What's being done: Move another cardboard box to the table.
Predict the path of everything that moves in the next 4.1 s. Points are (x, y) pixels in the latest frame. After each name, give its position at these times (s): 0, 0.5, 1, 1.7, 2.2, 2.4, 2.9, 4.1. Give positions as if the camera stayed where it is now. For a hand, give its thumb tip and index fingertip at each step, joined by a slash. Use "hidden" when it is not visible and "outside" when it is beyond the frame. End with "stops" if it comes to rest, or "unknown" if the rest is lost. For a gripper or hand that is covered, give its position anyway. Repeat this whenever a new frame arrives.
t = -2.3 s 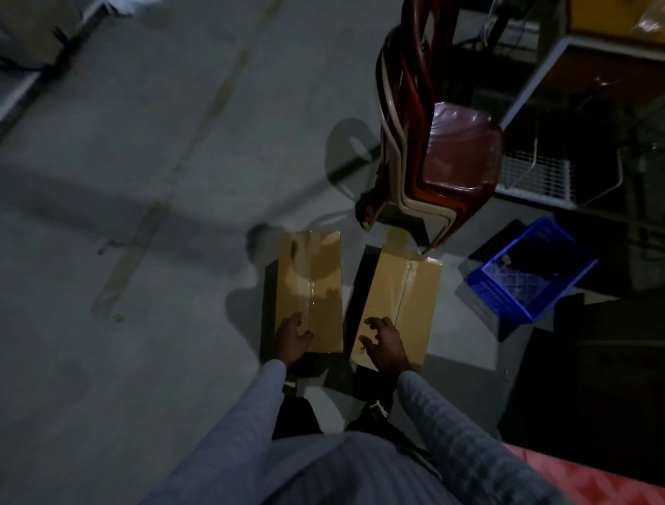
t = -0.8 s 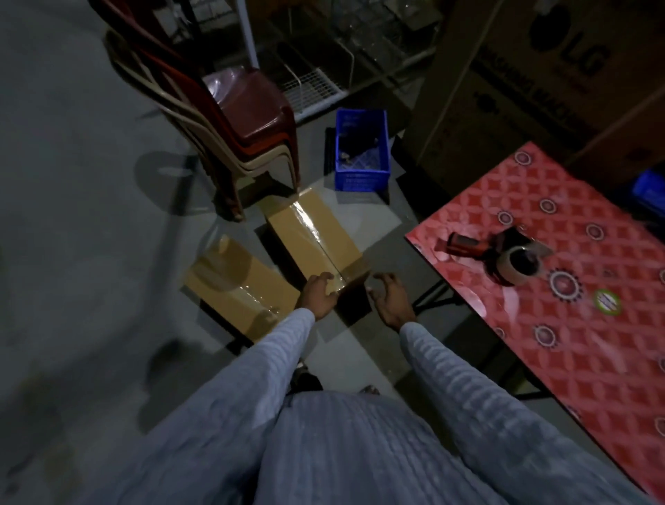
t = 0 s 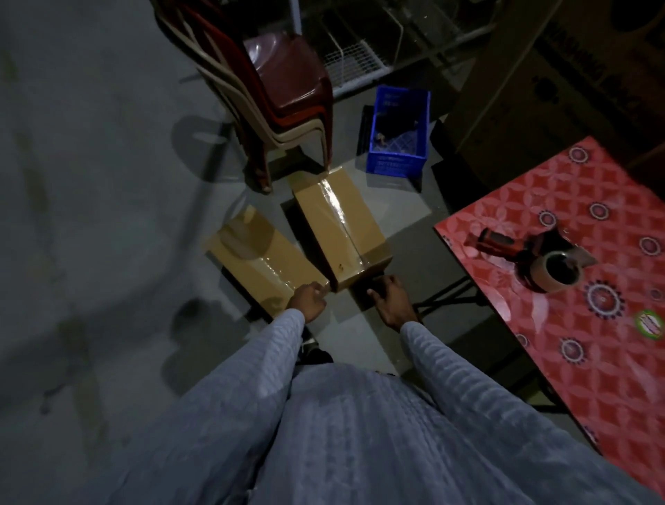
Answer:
brown cardboard box: (266, 262) (266, 262) (253, 258) (254, 258) (260, 263) (266, 267) (251, 241) (536, 301)
left hand: (322, 303)/(322, 291) (262, 298)/(261, 293) (262, 281)/(246, 280) (264, 279)/(240, 273) (264, 279)/(241, 272) (263, 279)/(241, 272) (240, 252)/(209, 235) (542, 282)/(539, 200)
right hand: (369, 292)/(372, 284) (310, 269)/(317, 264) (276, 273)/(274, 255) (267, 278)/(271, 254) (278, 277)/(269, 252) (277, 279)/(272, 252) (262, 257)/(260, 218) (564, 335)/(655, 300)

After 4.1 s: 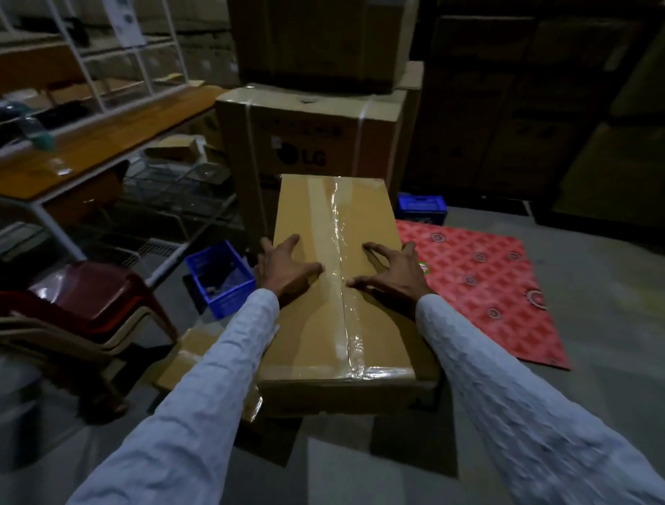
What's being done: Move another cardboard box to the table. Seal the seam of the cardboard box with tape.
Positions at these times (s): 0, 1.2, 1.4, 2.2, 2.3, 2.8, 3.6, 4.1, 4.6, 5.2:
brown cardboard box: (341, 279) (473, 245) (473, 241) (463, 235) (464, 235) (464, 239) (470, 239) (470, 239) (470, 239) (462, 235)
red tape dispenser with clear tape roll: (349, 276) (349, 276) (349, 276) (349, 276) (349, 276) (349, 276) (361, 276) (362, 282) (358, 238) (417, 195)
left hand: (329, 266)/(302, 235) (469, 228)/(447, 210) (468, 225)/(448, 207) (461, 221)/(442, 202) (462, 221)/(442, 203) (449, 215)/(442, 208) (354, 260)/(342, 263) (349, 274)/(342, 274) (357, 231)/(351, 241) (437, 217)/(421, 210)
right hand: (352, 279)/(374, 243) (485, 237)/(502, 223) (485, 233)/(498, 221) (478, 226)/(488, 214) (479, 227)/(485, 216) (461, 224)/(460, 220) (357, 243)/(364, 248) (356, 255)/(359, 251) (394, 202)/(393, 200) (481, 218)/(488, 212)

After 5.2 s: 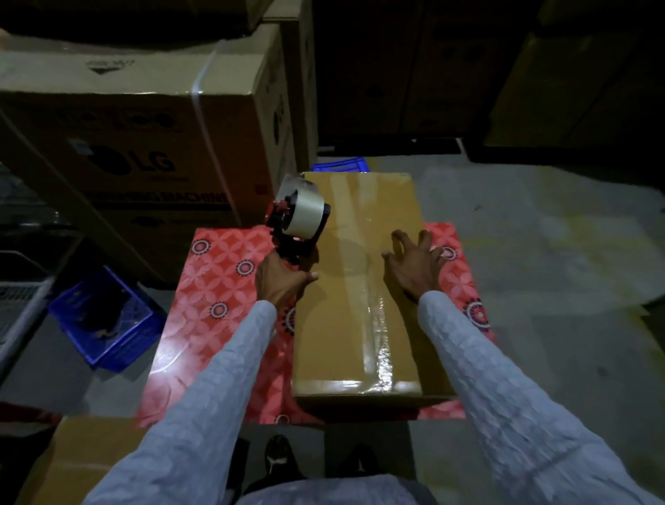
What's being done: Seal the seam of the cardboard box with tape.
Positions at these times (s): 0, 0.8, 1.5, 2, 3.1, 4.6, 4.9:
brown cardboard box: (364, 283) (283, 290) (262, 302) (280, 305) stops
red tape dispenser with clear tape roll: (298, 221) (260, 189) (328, 208) (368, 214) (373, 212) (332, 237) (336, 240)
left hand: (319, 276)/(297, 261) (246, 221)/(244, 219) (303, 241)/(313, 241) (348, 245)/(349, 252) (347, 253)/(358, 253) (307, 282)/(310, 280) (308, 283)/(315, 280)
right hand: (385, 256)/(396, 240) (336, 254)/(354, 243) (367, 231)/(371, 235) (387, 232)/(379, 235) (399, 236)/(395, 230) (398, 232)/(405, 219) (401, 233)/(406, 220)

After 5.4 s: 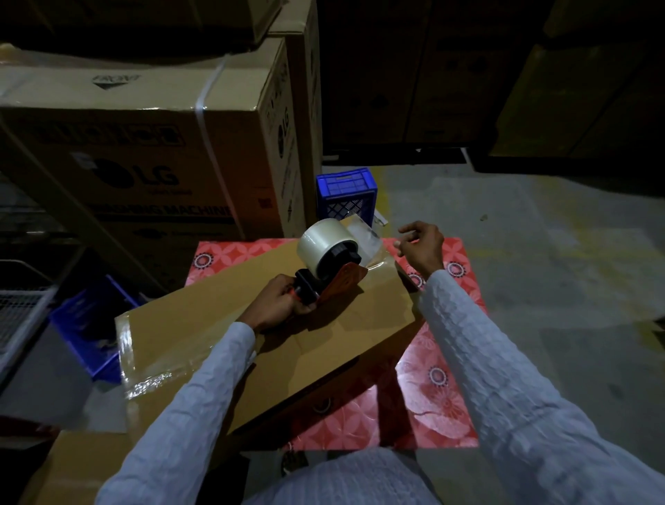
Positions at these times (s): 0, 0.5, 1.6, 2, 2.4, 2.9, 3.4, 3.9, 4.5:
brown cardboard box: (275, 338) (275, 338) (322, 306) (322, 306) (315, 309) (306, 312) (331, 308) (316, 321) (296, 324)
red tape dispenser with clear tape roll: (334, 260) (333, 269) (377, 233) (350, 263) (340, 267) (342, 267) (320, 293) (315, 296) (309, 308)
left hand: (307, 309)/(311, 307) (309, 311)/(303, 312) (363, 279)/(360, 278) (334, 310)/(333, 309) (326, 314)/(324, 313) (326, 313)/(323, 313) (301, 345)/(293, 344) (292, 340)/(296, 346) (285, 362)/(284, 361)
right hand: (404, 248)/(404, 239) (392, 268)/(407, 263) (418, 225)/(416, 223) (411, 218)/(417, 223) (397, 235)/(404, 227) (373, 269)/(381, 253) (375, 254)/(389, 240) (353, 299)/(353, 290) (349, 299)/(361, 285)

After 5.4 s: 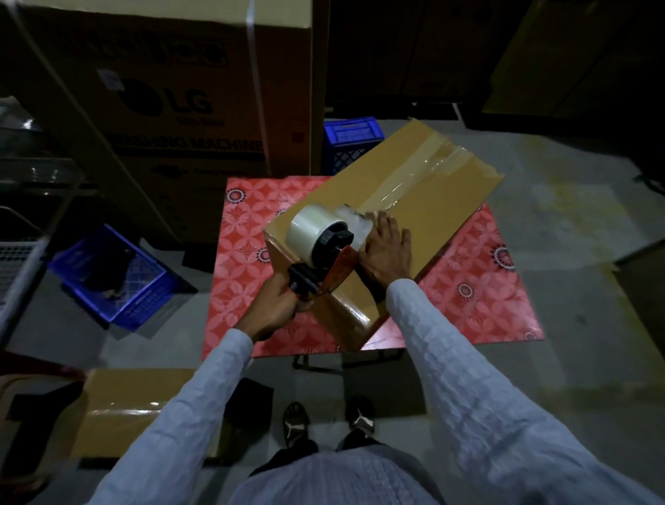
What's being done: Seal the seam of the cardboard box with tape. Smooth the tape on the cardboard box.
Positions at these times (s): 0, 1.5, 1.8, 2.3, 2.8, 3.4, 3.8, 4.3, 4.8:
brown cardboard box: (387, 219) (378, 200) (376, 189) (376, 189) (376, 189) (376, 189) (376, 189) (376, 189) (373, 182)
red tape dispenser with clear tape roll: (321, 248) (286, 257) (287, 265) (304, 256) (318, 249) (306, 249) (301, 278) (297, 298) (310, 309)
left hand: (300, 303)/(305, 300) (265, 316)/(262, 315) (267, 323)/(262, 324) (281, 302)/(285, 304) (295, 295)/(296, 297) (296, 289)/(299, 290) (285, 315)/(284, 314) (276, 324)/(269, 302) (312, 234)/(307, 211)
right hand: (353, 247)/(372, 217) (334, 216)/(367, 197) (333, 215)/(367, 198) (330, 228)/(345, 206) (346, 214)/(340, 212) (280, 251)/(322, 218) (274, 282)/(312, 253) (283, 318)/(310, 284) (323, 246)/(332, 247)

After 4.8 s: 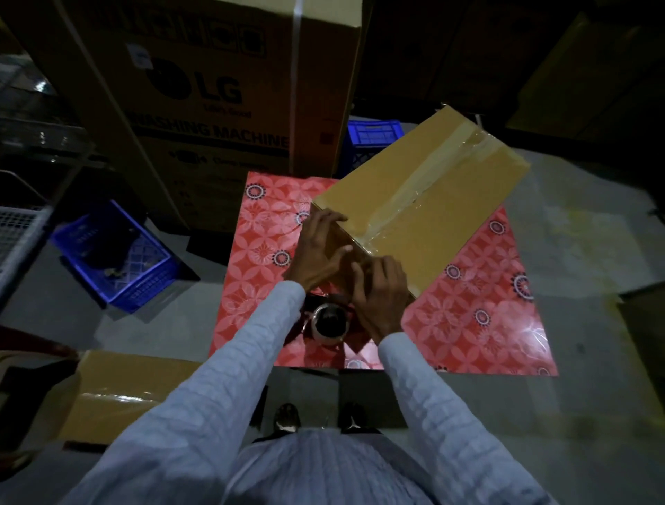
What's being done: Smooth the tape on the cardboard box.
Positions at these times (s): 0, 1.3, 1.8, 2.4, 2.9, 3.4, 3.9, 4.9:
brown cardboard box: (421, 203) (425, 201) (448, 211) (466, 201) (453, 198) (441, 217) (433, 217) (428, 210)
left hand: (348, 250)/(346, 224) (360, 244)/(352, 230) (351, 226)/(351, 197) (373, 204)/(359, 184) (362, 184)/(358, 162) (390, 182)/(373, 157) (417, 199)/(413, 167) (492, 214)/(482, 197)
right hand: (360, 264)/(369, 266) (377, 251)/(376, 247) (371, 228)/(368, 228) (402, 208)/(400, 208) (400, 194)/(397, 192) (400, 196)/(403, 192) (438, 210)/(439, 205) (516, 228)/(517, 222)

